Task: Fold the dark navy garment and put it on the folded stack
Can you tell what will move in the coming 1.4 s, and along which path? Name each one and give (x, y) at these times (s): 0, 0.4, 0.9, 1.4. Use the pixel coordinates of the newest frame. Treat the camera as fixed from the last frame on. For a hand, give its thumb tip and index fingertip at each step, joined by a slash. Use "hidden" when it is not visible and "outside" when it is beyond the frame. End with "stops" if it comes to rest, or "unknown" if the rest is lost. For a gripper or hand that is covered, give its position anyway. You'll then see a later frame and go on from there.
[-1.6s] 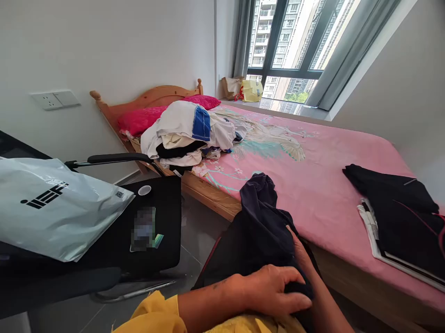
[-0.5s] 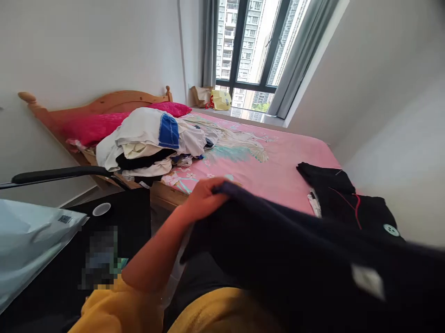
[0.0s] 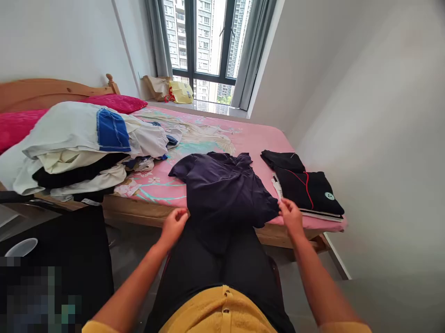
left hand: (188, 213)/(188, 212) (233, 238)/(235, 237) (245, 238)/(246, 224) (241, 236)/(244, 230)
right hand: (280, 202)/(280, 199) (255, 229)/(256, 229) (263, 226)/(260, 227) (260, 222)/(260, 227)

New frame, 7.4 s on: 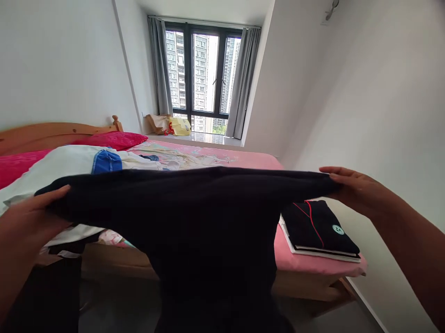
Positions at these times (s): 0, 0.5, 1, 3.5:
dark navy shirt: (212, 236) (243, 252) (226, 246) (225, 215)
right hand: (328, 175)/(320, 169) (265, 184)/(257, 184) (215, 193)/(205, 193) (269, 274)/(271, 273)

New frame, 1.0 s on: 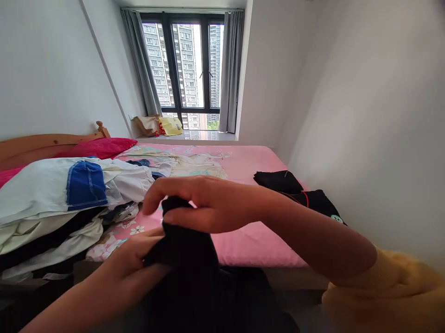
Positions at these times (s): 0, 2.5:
dark navy shirt: (195, 282) (219, 218)
left hand: (166, 256)/(159, 255) (146, 263)/(146, 260)
right hand: (173, 218)/(158, 221) (268, 276)/(271, 274)

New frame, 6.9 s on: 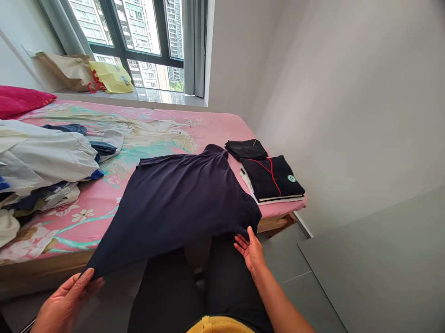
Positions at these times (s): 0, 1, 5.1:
dark navy shirt: (184, 202) (183, 202) (174, 182)
left hand: (95, 275)/(91, 273) (115, 282)/(105, 279) unknown
right hand: (247, 228)/(246, 231) (240, 227)/(244, 232) (236, 205)/(237, 211)

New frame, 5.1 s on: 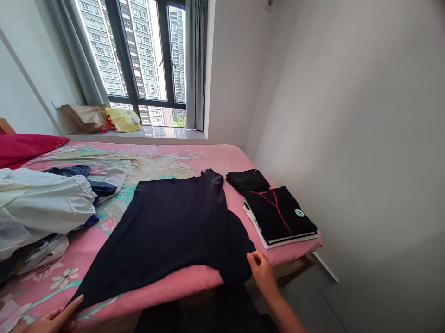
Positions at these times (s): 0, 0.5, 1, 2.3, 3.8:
dark navy shirt: (177, 227) (178, 229) (185, 222) (181, 210) (174, 217)
right hand: (247, 254)/(248, 261) (259, 268)/(257, 273) (252, 257)/(251, 260) unknown

